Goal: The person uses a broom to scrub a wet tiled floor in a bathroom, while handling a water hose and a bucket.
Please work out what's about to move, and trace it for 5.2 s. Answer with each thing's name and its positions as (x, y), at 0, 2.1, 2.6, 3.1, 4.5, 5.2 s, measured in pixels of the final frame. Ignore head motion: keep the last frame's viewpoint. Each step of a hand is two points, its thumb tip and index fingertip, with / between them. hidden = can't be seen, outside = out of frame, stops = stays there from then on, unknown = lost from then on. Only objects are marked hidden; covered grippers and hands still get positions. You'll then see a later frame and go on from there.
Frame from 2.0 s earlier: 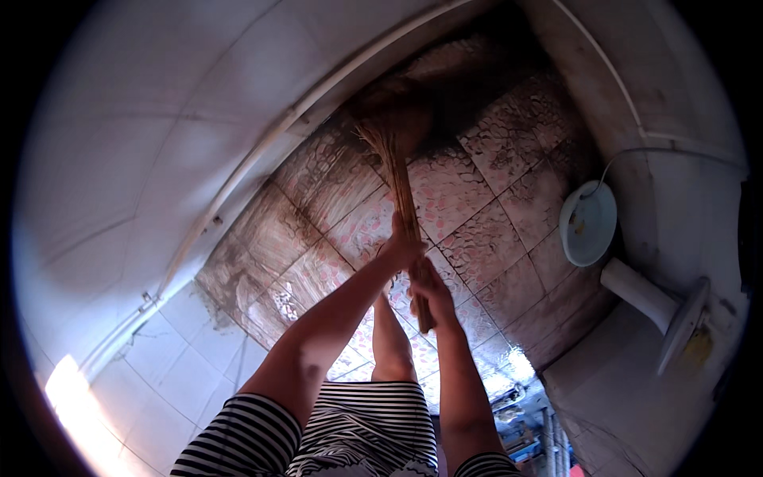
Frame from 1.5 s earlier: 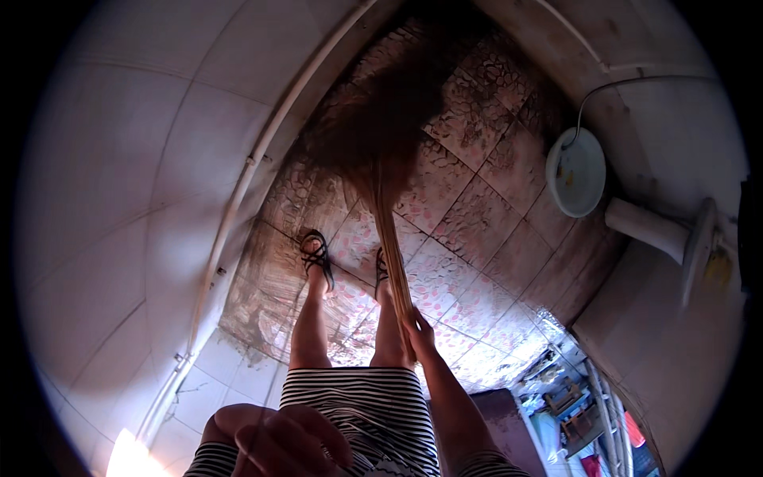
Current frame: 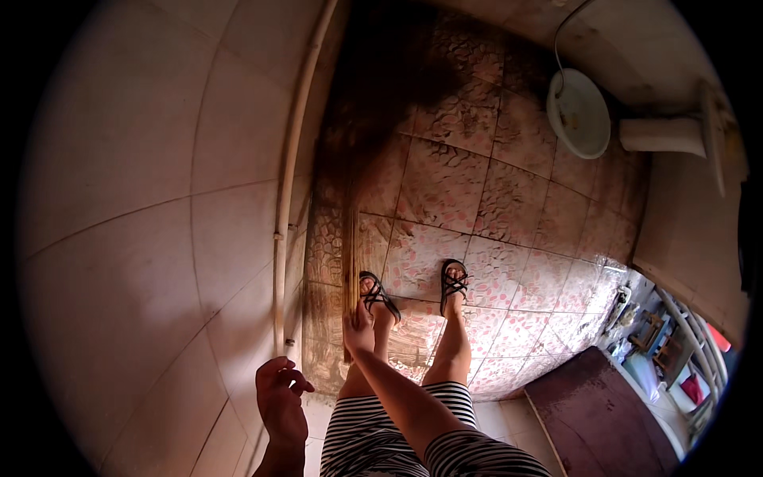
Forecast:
straw broom: (351, 227) (449, 89) (476, 71) (573, 214) (601, 176) (622, 153)
pale plastic basin: (578, 113) (578, 113) (578, 113) (578, 113) (541, 115) (521, 135)
right hand: (344, 309)/(358, 296) (492, 158)/(483, 166) (498, 136)/(493, 136) (572, 291)/(565, 288) (617, 243)/(613, 242) (636, 201)/(629, 203)

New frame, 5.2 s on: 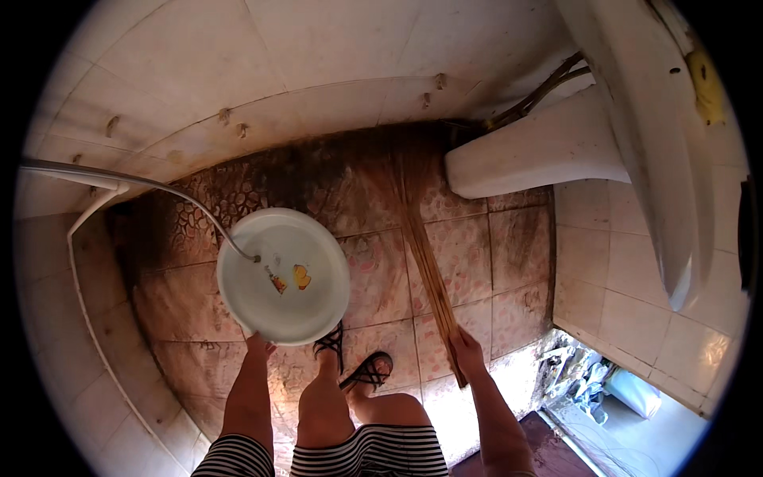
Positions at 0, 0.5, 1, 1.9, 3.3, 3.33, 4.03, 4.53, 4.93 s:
straw broom: (420, 244) (381, 244) (467, 157) (368, 198) (280, 181) (281, 195) (437, 123) (387, 152) (377, 237)
left hand: (260, 324)/(263, 329) (307, 331)/(303, 323) (502, 190)/(478, 182) (428, 246)/(359, 224) (229, 251)/(254, 249) (224, 280)/(247, 277) (253, 406)/(260, 401) (250, 406)/(253, 398) (223, 406)/(227, 397)
right hand: (455, 329)/(450, 328) (400, 426)/(422, 394) (528, 378)/(542, 269) (512, 328)/(491, 331) (205, 328)/(223, 317) (199, 340)/(217, 328) (366, 145)/(392, 155) (342, 208)/(337, 225) (394, 364)/(366, 368)

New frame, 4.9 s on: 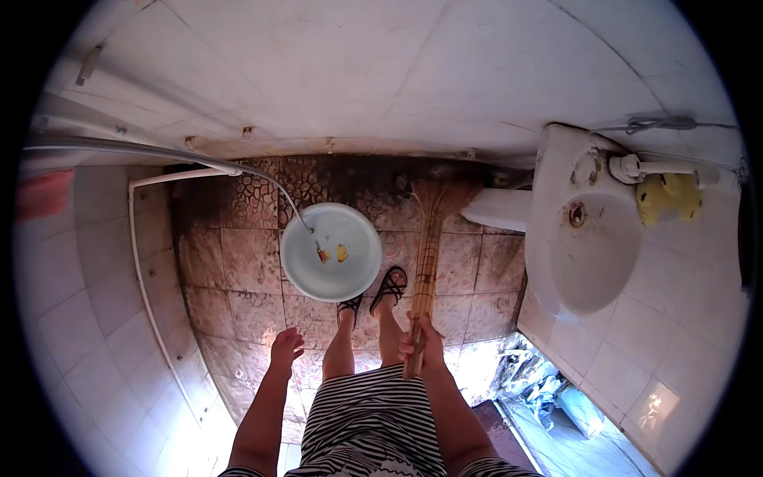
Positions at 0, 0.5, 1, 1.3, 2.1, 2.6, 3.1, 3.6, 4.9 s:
straw broom: (429, 248) (422, 254) (495, 345) (479, 339) (525, 422) (471, 348) (423, 271) (457, 288) (538, 279)
left hand: (296, 332)/(296, 327) (304, 328)/(304, 324) (325, 324)/(323, 320) (359, 335)/(357, 334) (434, 377)/(428, 369) (384, 362)/(378, 365) (297, 346)/(296, 342) (500, 415)/(514, 411) (592, 383)/(598, 380)
right hand: (425, 308)/(409, 310) (443, 298)/(433, 306) (489, 384)/(483, 382) (482, 373)/(473, 373) (514, 453)/(514, 448) (481, 407)/(482, 394) (486, 308)/(488, 303) (495, 340)/(492, 336) (534, 315)/(526, 321)

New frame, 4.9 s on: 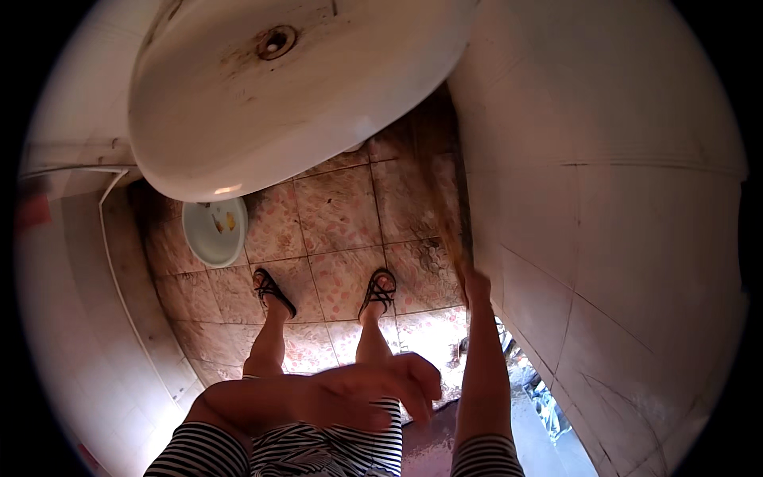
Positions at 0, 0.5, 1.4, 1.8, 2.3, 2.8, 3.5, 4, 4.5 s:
straw broom: (438, 203) (385, 272) (275, 190) (281, 184) (206, 184) (279, 184) (275, 195) (185, 200) (208, 177)
pale plastic basin: (215, 227) (215, 227) (215, 227) (206, 227) (219, 240) (198, 236) stops
flexible metal shower hose: (78, 168) (78, 168) (78, 168) (109, 205) (106, 238) (68, 218) (63, 169) (71, 159) (58, 172)
left hand: (368, 406)/(403, 402) (232, 274)/(236, 275) (175, 205)/(174, 193) (169, 219)/(167, 206) (184, 259)/(179, 249) (159, 250)/(162, 256) (177, 158)/(180, 160) (165, 159)/(169, 163) (150, 177)/(151, 180)
right hand: (443, 258)/(440, 271) (425, 357)/(430, 356) (316, 231)/(330, 231) (327, 208)/(339, 208) (236, 186)/(252, 184) (321, 220)/(343, 230) (306, 273)/(309, 288) (191, 262)/(204, 237) (199, 256)/(214, 242)

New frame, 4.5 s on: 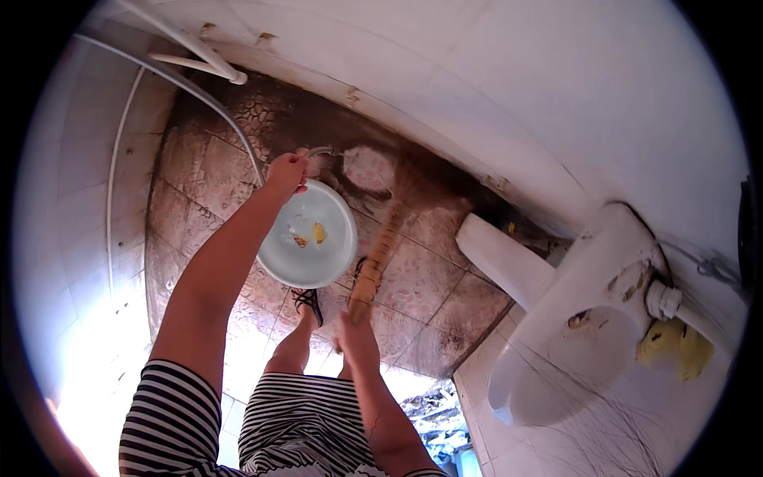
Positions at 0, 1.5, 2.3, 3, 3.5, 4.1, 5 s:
straw broom: (387, 233) (272, 211) (191, 205) (198, 168) (189, 162) (186, 156) (176, 155)
flexible metal shower hose: (209, 101) (66, 197) hidden (52, 131) (80, 135) (44, 133) (42, 142)
left hand: (309, 156)/(307, 161) (129, 209)/(126, 204) (76, 201)/(74, 195) (106, 231)/(109, 229) (101, 269)/(104, 267) (98, 245)/(101, 243) (95, 253)/(98, 251)
right hand: (343, 316)/(361, 306) (313, 281)/(321, 255) (211, 297)/(223, 275) (207, 208)/(217, 211) (199, 184)/(203, 191) (193, 157)/(192, 171) (183, 174)/(187, 184)

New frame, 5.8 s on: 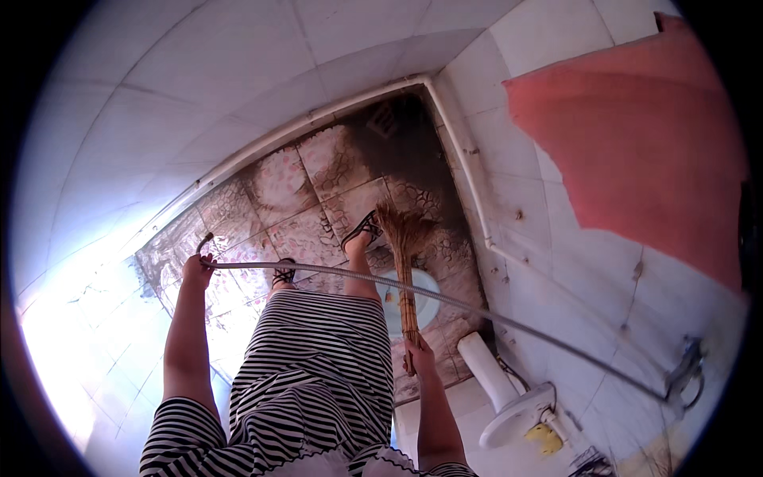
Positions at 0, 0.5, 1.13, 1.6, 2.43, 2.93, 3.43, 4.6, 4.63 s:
straw broom: (403, 274) (365, 284) (407, 204) (408, 238) (398, 265) (328, 318) (332, 407) (283, 387) (279, 386)
flexible metal shower hose: (441, 297) (421, 319) (430, 307) (455, 285) (448, 284) (392, 235) (301, 160) (189, 349) (187, 353)
left hand: (198, 251)/(201, 252) (189, 280)/(191, 283) (217, 287)/(221, 288) (230, 277)/(233, 279) (222, 275)/(226, 277) (204, 248)/(205, 250) (179, 255)/(179, 257) (134, 378)/(137, 390) (134, 379)/(136, 391)
right hand: (406, 340)/(412, 331) (356, 349)/(362, 339) (414, 251)/(410, 260) (416, 311)/(413, 304) (399, 324)/(392, 328) (318, 373)/(317, 369) (323, 436)/(320, 440) (290, 434)/(297, 426) (288, 434)/(296, 425)

